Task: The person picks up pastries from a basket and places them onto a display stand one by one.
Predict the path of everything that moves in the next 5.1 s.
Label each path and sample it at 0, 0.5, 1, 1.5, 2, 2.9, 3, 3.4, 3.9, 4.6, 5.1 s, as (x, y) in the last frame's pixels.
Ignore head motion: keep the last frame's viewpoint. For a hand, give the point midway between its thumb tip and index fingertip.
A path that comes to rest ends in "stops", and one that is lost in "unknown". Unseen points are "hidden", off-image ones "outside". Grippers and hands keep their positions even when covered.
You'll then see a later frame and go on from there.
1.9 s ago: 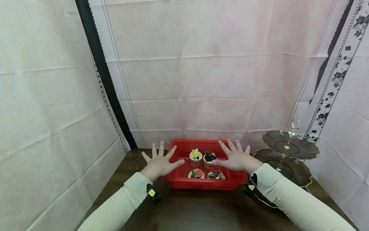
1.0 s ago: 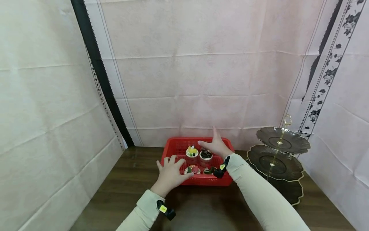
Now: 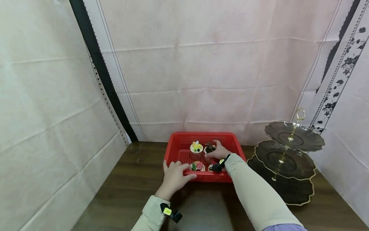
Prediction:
pink cake with dark chocolate topping: (210, 151) (210, 151) (212, 148) (218, 145) (227, 143) (285, 133) (292, 131) (309, 132) (314, 130) (311, 128) (310, 128)
right hand: (208, 148) (208, 152) (210, 149) (215, 143) (224, 139) (281, 128) (289, 127) (306, 129) (309, 129) (306, 126) (306, 126)

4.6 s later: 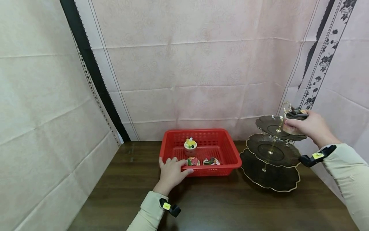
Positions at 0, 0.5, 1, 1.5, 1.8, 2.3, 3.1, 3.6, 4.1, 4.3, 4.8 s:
right hand: (292, 119) (291, 118) (292, 117) (299, 112) (301, 110) (273, 113) (220, 130) (209, 148) (205, 158) (206, 161) (207, 162)

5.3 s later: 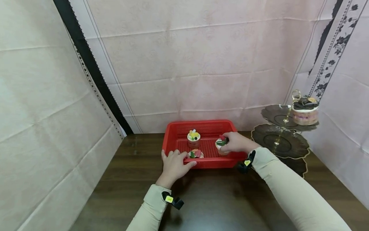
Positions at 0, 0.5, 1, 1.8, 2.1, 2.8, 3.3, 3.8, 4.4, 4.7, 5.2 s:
fruit tart with cherry and green leaf: (223, 144) (242, 139) (265, 140) (287, 141) (290, 142) stops
right hand: (219, 145) (238, 139) (261, 139) (282, 138) (284, 138) (282, 135) (282, 132) (284, 132) (283, 140) (263, 142) (222, 140)

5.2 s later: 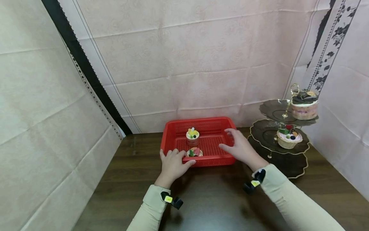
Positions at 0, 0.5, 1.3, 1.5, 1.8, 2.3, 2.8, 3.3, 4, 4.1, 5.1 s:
fruit tart with strawberry slice: (195, 153) (195, 153) (193, 152) (194, 151) (198, 146) (213, 138) (233, 132) (252, 131) (269, 133) (272, 133) (276, 136)
right hand: (221, 138) (197, 147) (191, 152) (192, 152) (195, 149) (211, 138) (232, 132) (250, 130) (269, 131) (270, 131) (274, 133)

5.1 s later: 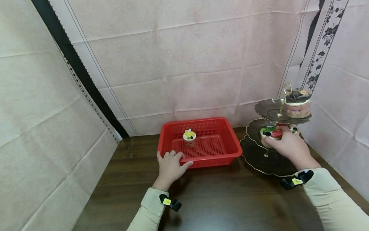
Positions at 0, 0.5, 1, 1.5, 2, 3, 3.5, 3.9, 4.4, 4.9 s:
right hand: (270, 132) (270, 131) (270, 132) (276, 135) (269, 138) (216, 134) (201, 131) (192, 131) (188, 131) (187, 136)

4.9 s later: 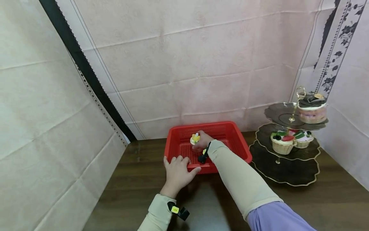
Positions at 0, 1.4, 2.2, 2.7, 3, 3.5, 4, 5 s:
small cake with yellow fruit topping: (195, 141) (211, 131) (233, 131) (253, 142) (266, 153) (284, 170) (289, 178) (291, 169)
right hand: (194, 140) (206, 130) (230, 130) (249, 141) (261, 150) (280, 168) (286, 175) (288, 168)

